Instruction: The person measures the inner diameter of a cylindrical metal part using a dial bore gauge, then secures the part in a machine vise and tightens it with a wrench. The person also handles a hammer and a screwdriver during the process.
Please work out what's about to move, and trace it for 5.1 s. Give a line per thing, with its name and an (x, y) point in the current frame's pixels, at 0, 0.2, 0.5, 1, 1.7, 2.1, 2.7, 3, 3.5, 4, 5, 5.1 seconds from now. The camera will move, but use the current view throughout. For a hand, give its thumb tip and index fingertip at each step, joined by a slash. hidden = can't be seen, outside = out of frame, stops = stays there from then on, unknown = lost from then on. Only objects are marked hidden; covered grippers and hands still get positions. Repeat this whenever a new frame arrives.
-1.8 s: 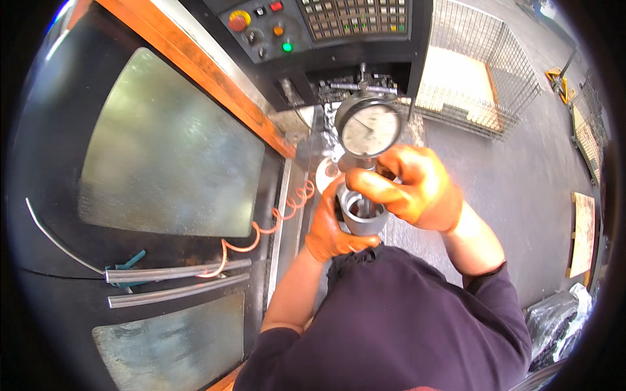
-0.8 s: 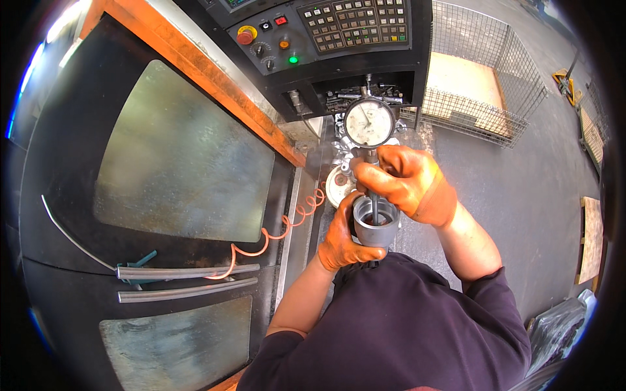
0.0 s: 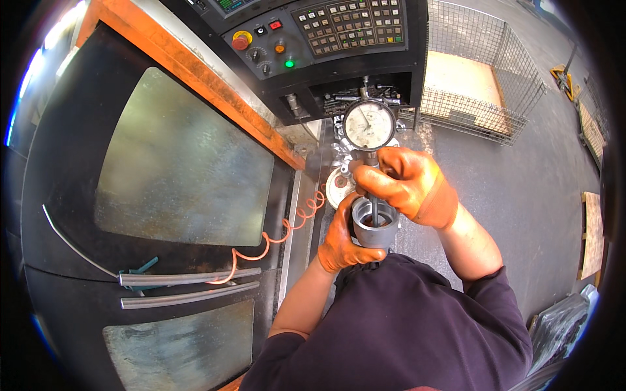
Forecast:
cylindrical silver metal part: (375, 223) (375, 223) (375, 225) (375, 225) (369, 213) (353, 211) (349, 208) (345, 210) (354, 213) (343, 216) (348, 218) (347, 220)
dial bore gauge: (369, 130) (369, 129) (368, 128) (371, 128) (408, 138) (449, 238) (428, 238) (364, 156) (363, 133) (409, 210) (434, 245) (435, 239)
left hand: (385, 258)/(371, 194) (385, 258)/(374, 194) (384, 260)/(370, 194) (383, 260)/(369, 191) (388, 238)/(340, 188) (378, 225)/(327, 206) (371, 224)/(323, 204) (374, 221)/(325, 190) (375, 226)/(329, 197) (371, 227)/(321, 208) (368, 239)/(318, 217) (368, 238)/(315, 216)

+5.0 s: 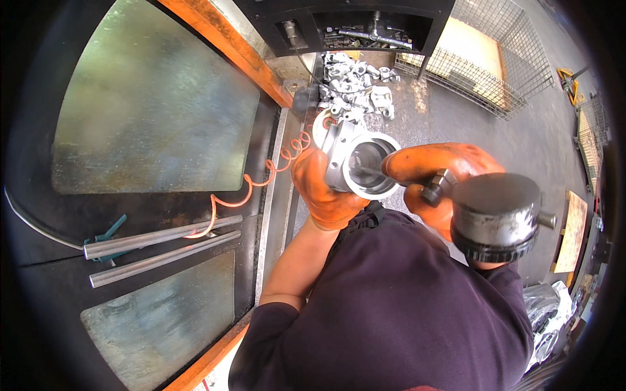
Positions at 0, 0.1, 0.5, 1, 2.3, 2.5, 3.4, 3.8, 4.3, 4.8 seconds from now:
cylindrical silver metal part: (360, 162) (358, 164) (357, 171) (361, 178) (354, 155) (354, 156) (356, 155) (357, 155) (357, 154) (352, 167)
dial bore gauge: (484, 210) (486, 203) (490, 204) (501, 207) (383, 67) (385, 68) (386, 66) (387, 66) (389, 64) (426, 142)
left hand: (379, 189)/(326, 158) (378, 188)/(321, 156) (368, 177)/(315, 154) (370, 183)/(318, 167) (382, 170)/(322, 135) stops
right hand: (412, 186)/(398, 169) (412, 179)/(397, 163) (408, 192)/(383, 157) (412, 192)/(382, 162) (373, 124)/(364, 112) (368, 114)/(381, 124) (375, 118)/(374, 116) (376, 116)/(375, 117) (377, 113)/(377, 115) (397, 178)/(383, 171)

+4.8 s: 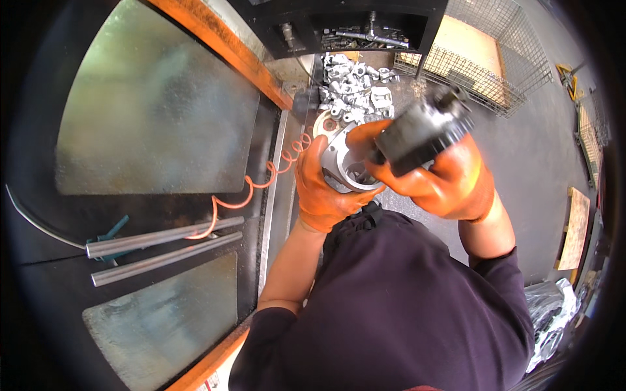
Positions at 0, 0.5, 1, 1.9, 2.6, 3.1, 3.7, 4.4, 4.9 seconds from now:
cylindrical silver metal part: (349, 164) (344, 177) (352, 178) (361, 184) (367, 188) (325, 188) (329, 184) (349, 105) (336, 113)
dial bore gauge: (419, 135) (445, 217) (350, 88) (353, 86) (367, 75) (467, 107) (438, 260) (443, 217) (441, 239)
left hand: (380, 184)/(331, 143) (372, 201)/(337, 146) (373, 212)/(344, 143) (376, 216)/(353, 149) (378, 220)/(345, 154) (340, 193)/(320, 175) (330, 180)/(328, 176) (358, 136)/(343, 86) (342, 119)/(314, 80)
right hand: (391, 172)/(376, 165) (373, 212)/(367, 178) (356, 159)/(344, 146) (367, 151)/(348, 136) (372, 136)/(363, 126) (458, 122)/(446, 124) (438, 266)/(437, 270) (441, 226)/(440, 233) (436, 251)/(435, 256)

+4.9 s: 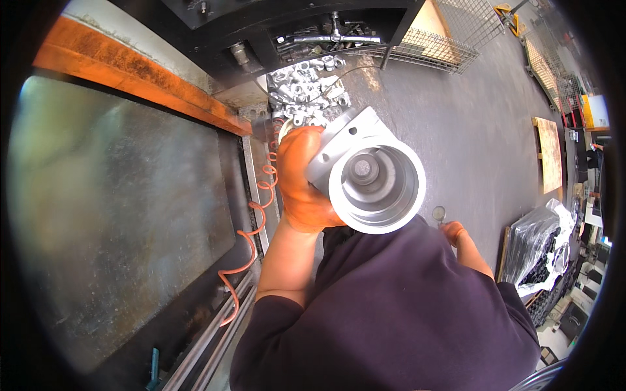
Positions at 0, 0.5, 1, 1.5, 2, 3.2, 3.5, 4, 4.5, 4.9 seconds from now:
cylindrical silver metal part: (368, 174) (429, 150) (491, 124) (531, 131) (531, 127) (426, 131) (385, 168) (370, 207) (476, 236) (472, 257)
dial bore gauge: (439, 216) (445, 193) (449, 176) (446, 189) (448, 185) (454, 179) (457, 170) (413, 160) (359, 150) (368, 217)
left hand: (373, 178)/(326, 134) (402, 136)/(390, 115) (474, 134)/(485, 100) (519, 129)/(540, 107) (519, 131)/(539, 103) (439, 133)/(416, 121) (381, 167)/(379, 164) (361, 221)/(362, 210) (470, 251)/(474, 248) (476, 230)/(478, 225)
right hand: (438, 229)/(438, 233) (441, 212)/(440, 217) (449, 186)/(447, 191) (443, 198)/(442, 202) (448, 194)/(448, 198) (454, 190)/(454, 193) (458, 178)/(459, 182) (442, 129)/(445, 132) (371, 146)/(370, 141) (374, 215)/(376, 213)

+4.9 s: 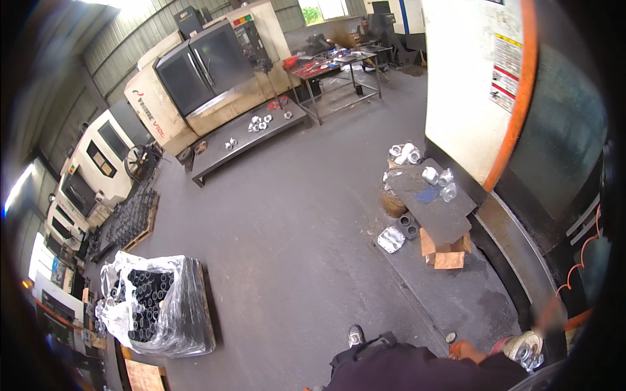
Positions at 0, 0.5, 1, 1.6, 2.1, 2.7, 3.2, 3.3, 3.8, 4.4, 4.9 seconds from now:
cylindrical silver metal part: (302, 341) (291, 305) (285, 223) (282, 154) (302, 105) (334, 66) (352, 65) (352, 69) (351, 58) (353, 57) hidden
dial bore gauge: (451, 340) (407, 263) (370, 181) (381, 170) (373, 123) (363, 65) (364, 53) (362, 55) (355, 56) (356, 54) hidden
left hand: (300, 368)/(295, 372) (277, 293)/(277, 302) (277, 236)/(272, 245) (276, 146)/(274, 154) (294, 100)/(293, 105) (330, 61)/(333, 64) (349, 61)/(349, 64) (348, 65)/(348, 68) (346, 54)/(348, 58) (323, 73)/(322, 76) (292, 87)/(291, 93)
right hand: (443, 344)/(444, 347) (406, 274)/(407, 281) (374, 192)/(374, 196) (382, 183)/(385, 187) (370, 132)/(372, 133) (364, 69)/(364, 73) (364, 56)/(365, 59) (362, 57)/(364, 60) (357, 59)/(359, 60) (360, 55)/(363, 56) (302, 71)/(301, 74)

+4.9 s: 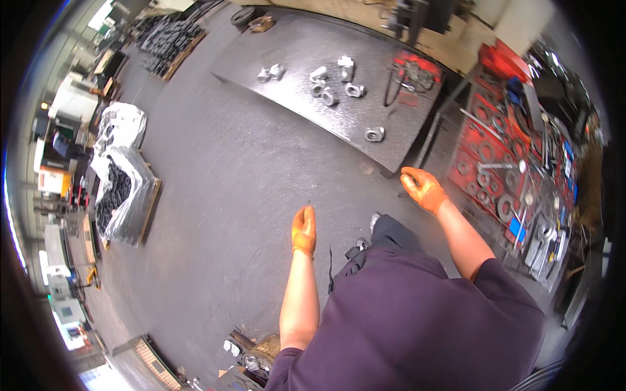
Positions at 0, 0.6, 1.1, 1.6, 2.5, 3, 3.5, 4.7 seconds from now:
left hand: (309, 210)/(305, 207) (247, 238)/(244, 241) (209, 117)/(208, 128) outside outside outside outside outside
right hand: (407, 179)/(409, 171) (355, 130)/(363, 136) (295, 6)/(304, 12) outside outside outside outside outside

